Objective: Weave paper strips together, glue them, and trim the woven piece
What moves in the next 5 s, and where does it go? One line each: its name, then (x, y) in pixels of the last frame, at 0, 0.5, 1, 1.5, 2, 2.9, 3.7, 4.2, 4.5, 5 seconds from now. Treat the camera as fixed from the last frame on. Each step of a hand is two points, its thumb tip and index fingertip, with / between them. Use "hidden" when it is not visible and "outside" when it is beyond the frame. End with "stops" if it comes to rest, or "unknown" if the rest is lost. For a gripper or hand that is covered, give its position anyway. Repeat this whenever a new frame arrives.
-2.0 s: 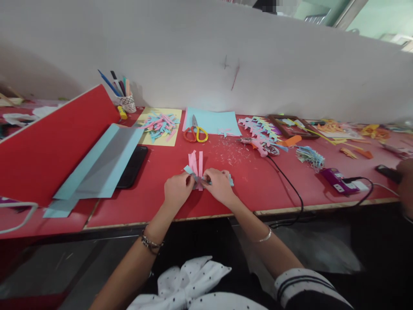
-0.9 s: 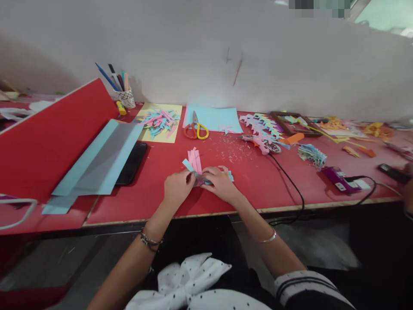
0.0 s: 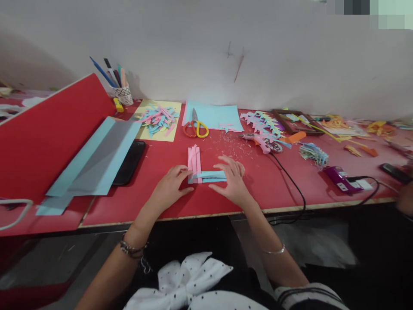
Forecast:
left hand: (191, 185)/(193, 176) (189, 182)/(192, 179) (189, 181)/(191, 178) (192, 184)/(195, 178) (195, 187)/(197, 181) (191, 186)/(196, 181) (188, 179)/(187, 172) (187, 179)/(193, 173) (189, 182)/(196, 181) (190, 189)/(197, 185)
right hand: (211, 182)/(214, 169) (201, 183)/(200, 180) (201, 183)/(199, 179) (204, 173)/(201, 165) (200, 157)/(200, 146) (204, 157)/(203, 158) (202, 161)/(206, 164) stops

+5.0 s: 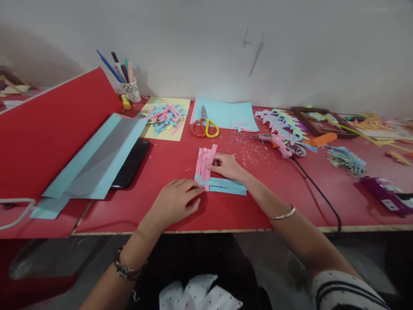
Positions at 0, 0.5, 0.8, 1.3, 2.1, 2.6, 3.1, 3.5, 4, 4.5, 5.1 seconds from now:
long pink paper strip: (208, 170) (208, 170) (209, 170) (210, 171) (217, 173) (230, 178) (227, 190) (207, 198) (207, 198) (207, 181) (210, 176)
left hand: (195, 198)/(203, 193) (198, 191)/(203, 190) (199, 182)/(202, 182) (203, 186)/(204, 185) (198, 179)/(195, 182) (198, 178)/(195, 183) (202, 181)/(202, 183) (201, 187)/(201, 184) (202, 187)/(200, 186) (198, 186)/(198, 186) (202, 193)/(201, 187)
right hand: (207, 167)/(215, 169) (207, 168)/(214, 170) (209, 168)/(214, 170) (211, 166)/(209, 166) (228, 166)/(226, 166) (235, 172)/(232, 175) (238, 184)/(227, 180) (227, 166)/(222, 159) (215, 197)/(206, 179) (204, 179)/(206, 181) (208, 176)/(206, 176)

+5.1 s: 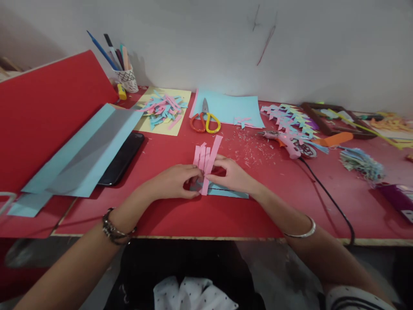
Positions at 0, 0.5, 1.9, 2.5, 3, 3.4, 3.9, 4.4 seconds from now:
long pink paper strip: (208, 176) (210, 184) (203, 204) stops
left hand: (198, 193)/(198, 187) (199, 194)/(200, 184) (199, 186)/(199, 187) (212, 197)/(198, 192) (209, 191)/(199, 192) (201, 176)/(198, 184) stops
right hand: (206, 176)/(203, 176) (210, 184)/(211, 185) (225, 199)/(220, 191) (223, 177)/(218, 186) (223, 179)/(221, 185) (218, 191)/(217, 180) (219, 182)/(216, 181) (222, 187)/(217, 183)

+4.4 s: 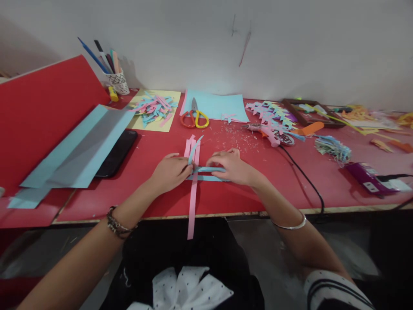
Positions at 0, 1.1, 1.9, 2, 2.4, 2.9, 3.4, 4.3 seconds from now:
left hand: (191, 164)/(193, 171) (191, 164)/(192, 172) (190, 161)/(194, 170) (190, 161)/(194, 171) (190, 162)/(195, 170) (191, 164)/(186, 175) stops
right hand: (211, 173)/(207, 170) (211, 169)/(207, 170) (211, 167)/(207, 169) (212, 166)/(208, 168) (210, 161)/(209, 166) (194, 154)/(194, 159) (191, 154)/(192, 159) (198, 171)/(199, 169)

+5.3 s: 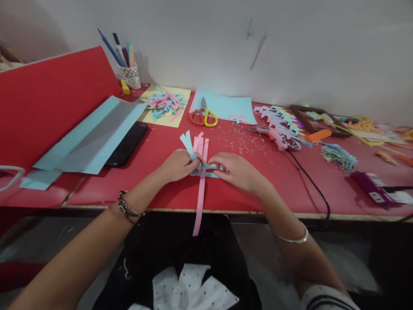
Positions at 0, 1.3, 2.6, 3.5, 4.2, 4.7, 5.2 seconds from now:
pink and blue woven paper strips: (199, 164) (195, 160) (193, 155) stops
long pink paper strip: (202, 183) (261, 169) stops
left hand: (198, 160)/(201, 167) (194, 154)/(197, 162) (199, 161)/(193, 164) (193, 156)/(196, 162) (197, 160)/(194, 163) (195, 152)/(193, 161) (194, 150)/(194, 161)
right hand: (212, 171)/(206, 169) (264, 169)/(247, 161) (196, 149)/(189, 145) (223, 153)/(217, 152) (194, 143)/(189, 141) (197, 151)/(197, 142) (208, 160)/(205, 157)

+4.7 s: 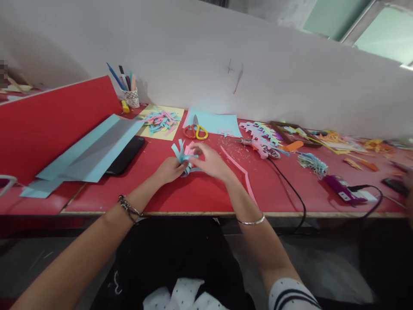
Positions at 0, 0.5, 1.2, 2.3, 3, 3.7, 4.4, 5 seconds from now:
long pink paper strip: (246, 173) (246, 173) (245, 176) (245, 202) (202, 186) (194, 187) stops
right hand: (189, 160)/(189, 152) (199, 169)/(197, 166) (247, 174)/(235, 174) (234, 203)/(231, 206) (205, 183)/(203, 186) (198, 183)/(192, 187) (203, 184)/(188, 186) (206, 178)/(198, 171)

